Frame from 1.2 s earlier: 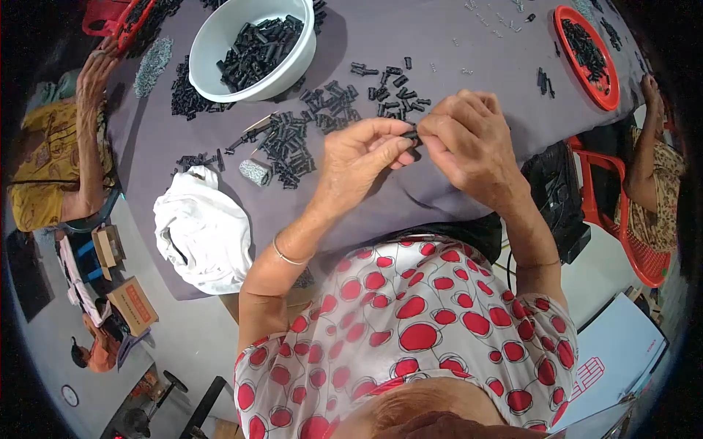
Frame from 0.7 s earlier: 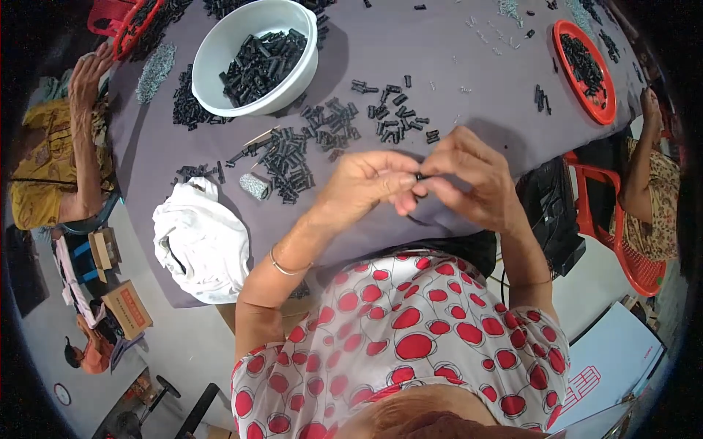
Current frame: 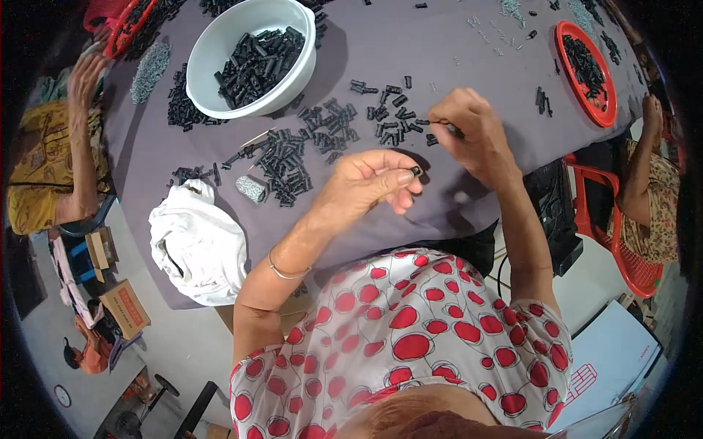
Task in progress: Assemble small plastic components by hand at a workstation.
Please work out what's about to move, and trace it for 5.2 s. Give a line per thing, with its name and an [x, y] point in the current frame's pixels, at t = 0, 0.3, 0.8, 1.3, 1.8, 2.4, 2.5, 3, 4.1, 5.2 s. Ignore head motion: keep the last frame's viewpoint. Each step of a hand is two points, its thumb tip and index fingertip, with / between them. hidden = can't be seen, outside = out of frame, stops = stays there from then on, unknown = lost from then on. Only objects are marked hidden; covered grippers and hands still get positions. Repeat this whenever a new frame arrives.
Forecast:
small black plastic housing: [416, 171] [411, 165] [406, 149] [406, 151] [403, 149] [397, 148] [393, 146] [393, 143] [390, 141] [401, 155]
thin dark pin tool: [448, 126] [429, 118] [426, 140] [426, 146] hidden hidden hidden hidden hidden hidden
left hand: [405, 172]/[415, 172] [400, 165]/[410, 163] [392, 154]/[403, 149] [394, 156]/[402, 145] [392, 155]/[400, 147] [388, 154]/[394, 150] [386, 152]/[392, 150] [379, 147]/[392, 144] [385, 147]/[393, 150] [374, 149]/[394, 158]
right hand: [435, 128]/[434, 118] [430, 123]/[426, 114] [428, 145]/[421, 135] [423, 150]/[422, 141] [419, 149]/[419, 137] [411, 149]/[409, 140] [408, 149]/[406, 139] [391, 161]/[396, 131] [390, 169]/[391, 138] [397, 160]/[409, 149]

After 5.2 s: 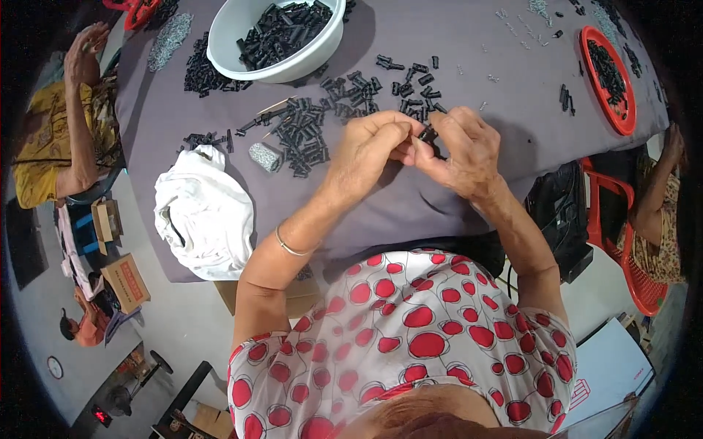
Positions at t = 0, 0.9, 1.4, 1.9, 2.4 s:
small black plastic housing: [426, 133] [429, 129] [395, 105] [264, 48] hidden
small black plastic piece: hidden hidden hidden [416, 70] [407, 124]
left hand: [400, 123]/[419, 136] [419, 130]/[428, 143] [387, 116]/[385, 102] [283, 35]/[274, 29] [398, 135]/[399, 118]
right hand: [421, 139]/[435, 127] [434, 141]/[428, 116] [470, 88]/[469, 71] [424, 70]/[421, 65] [425, 129]/[420, 113]

